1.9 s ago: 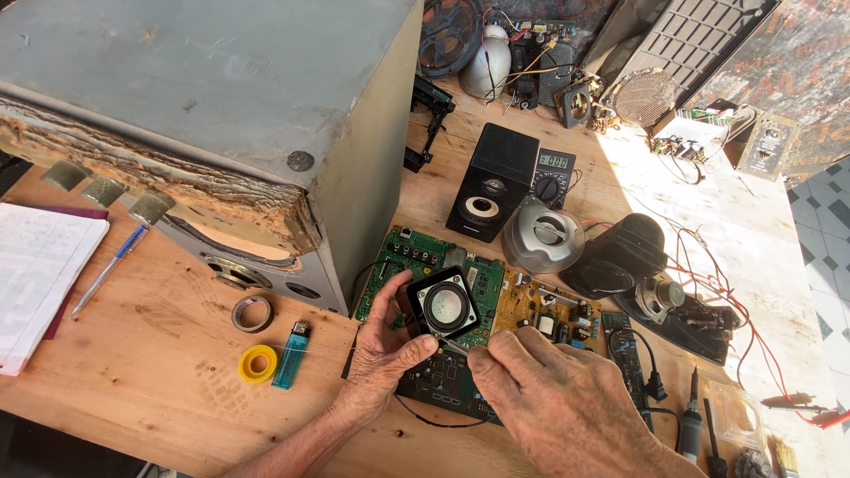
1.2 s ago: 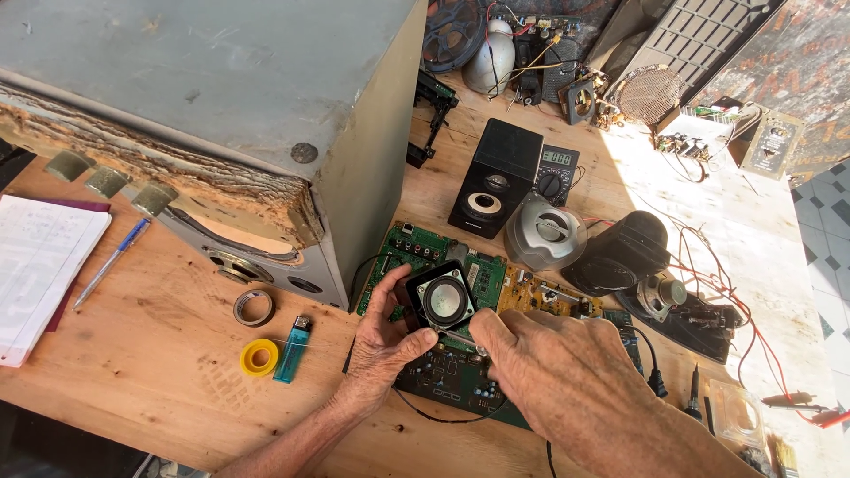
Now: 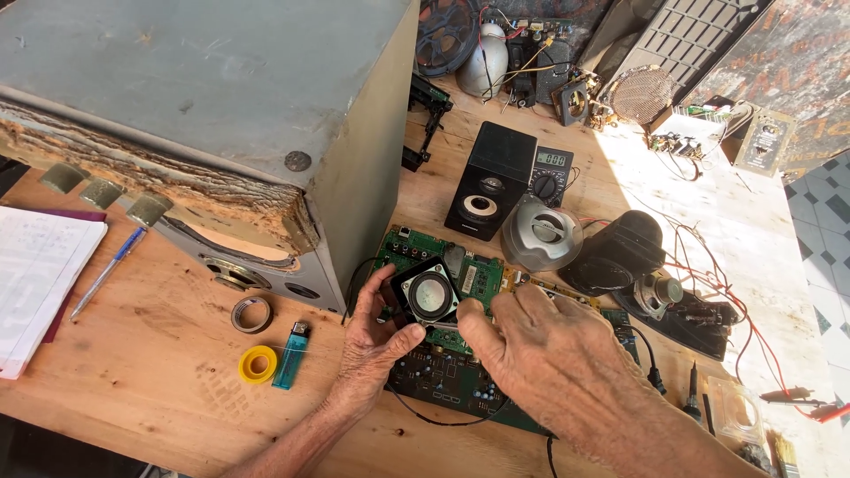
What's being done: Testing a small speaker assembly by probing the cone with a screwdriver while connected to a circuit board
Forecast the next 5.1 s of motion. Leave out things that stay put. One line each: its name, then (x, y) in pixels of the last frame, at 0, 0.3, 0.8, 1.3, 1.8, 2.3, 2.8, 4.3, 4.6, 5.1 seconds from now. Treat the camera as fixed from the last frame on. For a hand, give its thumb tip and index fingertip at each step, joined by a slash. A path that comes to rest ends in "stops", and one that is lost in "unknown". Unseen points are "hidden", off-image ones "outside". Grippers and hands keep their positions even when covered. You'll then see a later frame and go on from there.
small black cube speaker with silver cone: (428, 293) (436, 302) (439, 302) (433, 296) (440, 303) (430, 293) (436, 301) (435, 310) (428, 321) (431, 314)
clear-handled screwdriver: (449, 325) (454, 333) (454, 337) (466, 339) (457, 341) (463, 339) (457, 342) (488, 362) (631, 382) (599, 410)
left hand: (420, 326)/(396, 268) (430, 335)/(406, 273) (432, 337)/(408, 273) (428, 331)/(401, 272) (433, 337)/(407, 275) (427, 328)/(396, 270) (431, 335)/(400, 273) (443, 344)/(415, 276) (434, 356)/(400, 281) (432, 349)/(404, 298)
right hand: (506, 315)/(490, 320) (482, 320)/(497, 346) (486, 331)/(499, 363) (487, 343)/(509, 352) (467, 364)/(500, 382) (479, 364)/(495, 338) (487, 352)/(499, 356) (545, 371)/(535, 375) (626, 399)/(633, 382) (605, 422)/(611, 415)

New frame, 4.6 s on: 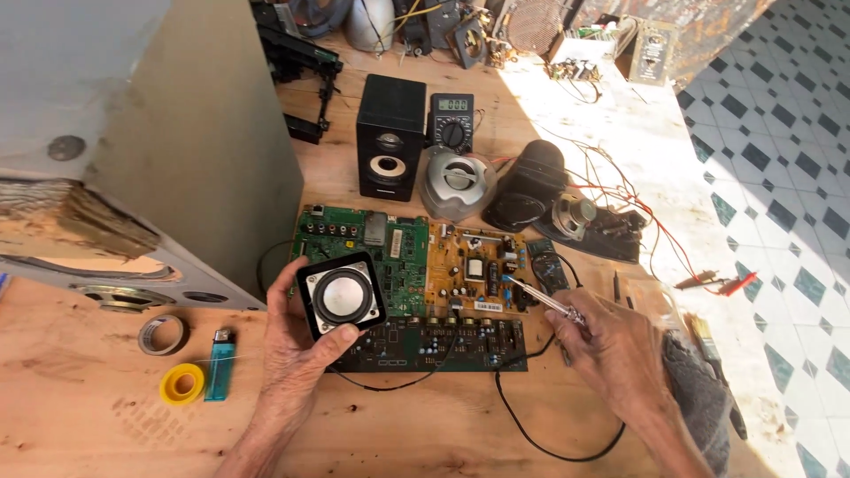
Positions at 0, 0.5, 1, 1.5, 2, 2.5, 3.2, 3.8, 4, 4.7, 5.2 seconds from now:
small black cube speaker with silver cone: (341, 295) (347, 286) (354, 275) (350, 279) (350, 279) (347, 280) (346, 277) (348, 278) (344, 279) (334, 274) (339, 272)
clear-handled screwdriver: (551, 303) (538, 335) (564, 322) (443, 275) (408, 281) (404, 292) (393, 253) (383, 255) (380, 260) (408, 256) (420, 296)
left hand: (352, 328)/(306, 261) (354, 321)/(317, 277) (355, 305)/(324, 252) (360, 307)/(312, 242) (361, 311)/(295, 249) (362, 313)/(293, 251) (361, 306)/(301, 254) (361, 305)/(321, 255) (368, 308)/(322, 255) (350, 301)/(315, 265) (356, 299)/(318, 257)
right hand: (548, 319)/(552, 302) (545, 344)/(549, 336) (547, 337)/(551, 328) (422, 310)/(414, 305) (388, 306)/(385, 296) (386, 308)/(385, 294) (381, 291)/(396, 293) (378, 291)/(374, 288) (375, 294)/(381, 298) (443, 276)/(435, 283) (449, 309)/(437, 287)

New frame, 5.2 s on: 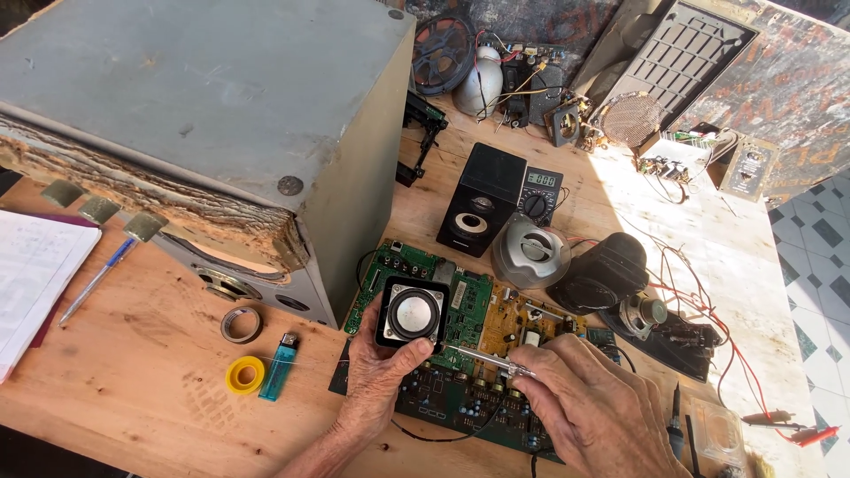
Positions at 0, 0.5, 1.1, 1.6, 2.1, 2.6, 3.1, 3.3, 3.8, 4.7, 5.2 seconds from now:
clear-handled screwdriver: (494, 360) (485, 358) (470, 358) (460, 353) (472, 349) (458, 351) (456, 349) (467, 355) (459, 353) (479, 362) (470, 360)
left hand: (426, 343)/(395, 292) (426, 345)/(393, 292) (428, 342)/(384, 291) (431, 343)/(385, 289) (434, 351)/(386, 288) (432, 348)/(380, 286) (429, 343)/(380, 288) (432, 348)/(378, 286) stops
right hand: (520, 380)/(513, 356) (512, 378)/(504, 355) (500, 356)/(501, 351) (482, 364)/(497, 387) (494, 352)/(479, 346) (478, 362)/(492, 348) (471, 375)/(496, 382) (494, 362)/(500, 366) (494, 382)/(496, 368) (489, 376)/(498, 379) (493, 377)/(499, 371)

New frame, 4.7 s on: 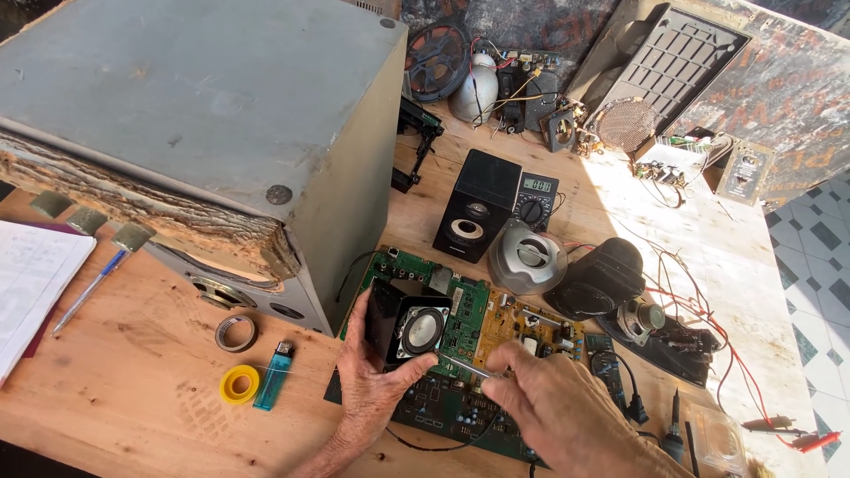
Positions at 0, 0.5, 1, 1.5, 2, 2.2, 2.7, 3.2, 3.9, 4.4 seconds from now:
right hand: (485, 383)/(493, 386) (488, 385)/(494, 378) (487, 394)/(495, 391) (474, 403)/(488, 388) (474, 418)/(495, 381) (490, 388)/(498, 393) (482, 409)/(481, 379) (490, 395)/(502, 403) (482, 401)/(497, 381) (486, 407)/(497, 386)

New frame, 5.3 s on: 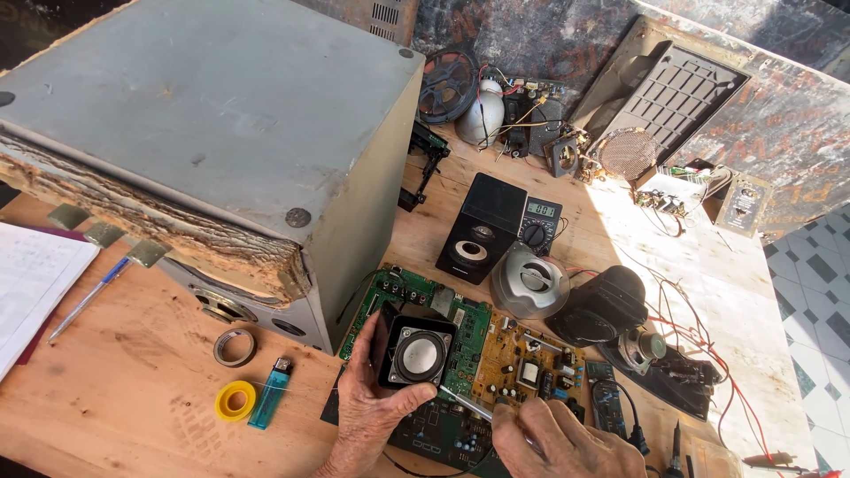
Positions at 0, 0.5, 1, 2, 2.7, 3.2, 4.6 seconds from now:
small black cube speaker with silver cone: (416, 351) (417, 355) (418, 356) (414, 353) (425, 357) (458, 406) (420, 233)
clear-handled screwdriver: (477, 409) (474, 410) (468, 409) (483, 408) (498, 383) (480, 307) (463, 183)
left hand: (428, 387)/(376, 316) (429, 391)/(379, 318) (428, 392)/(378, 319) (438, 389)/(372, 315) (437, 394)/(392, 315) (461, 452)/(441, 346) (424, 236)/(405, 237)
right hand: (484, 429)/(502, 413) (475, 421)/(495, 415) (488, 418)/(489, 421) (493, 423)/(496, 414) (508, 407)/(518, 410) (468, 318)/(469, 323) (461, 192)/(481, 182)

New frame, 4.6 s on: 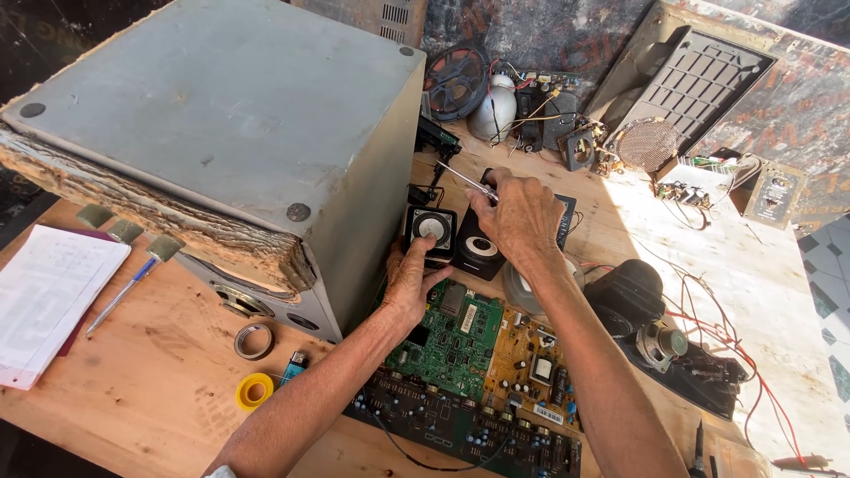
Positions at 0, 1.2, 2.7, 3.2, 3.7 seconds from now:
clear-handled screwdriver: (471, 183) (515, 202) (517, 204) (518, 207) (517, 215)
tall black speaker box: (482, 230) (493, 226) (493, 236) stops
left hand: (433, 237)/(416, 238) (433, 231)/(406, 233) (438, 269)/(454, 224) (433, 272)/(456, 230) (440, 279)/(456, 223)
right hand: (469, 193)/(490, 182) (498, 244)/(529, 182) (502, 252)/(529, 189) (511, 259)/(532, 193) (506, 260)/(532, 194)

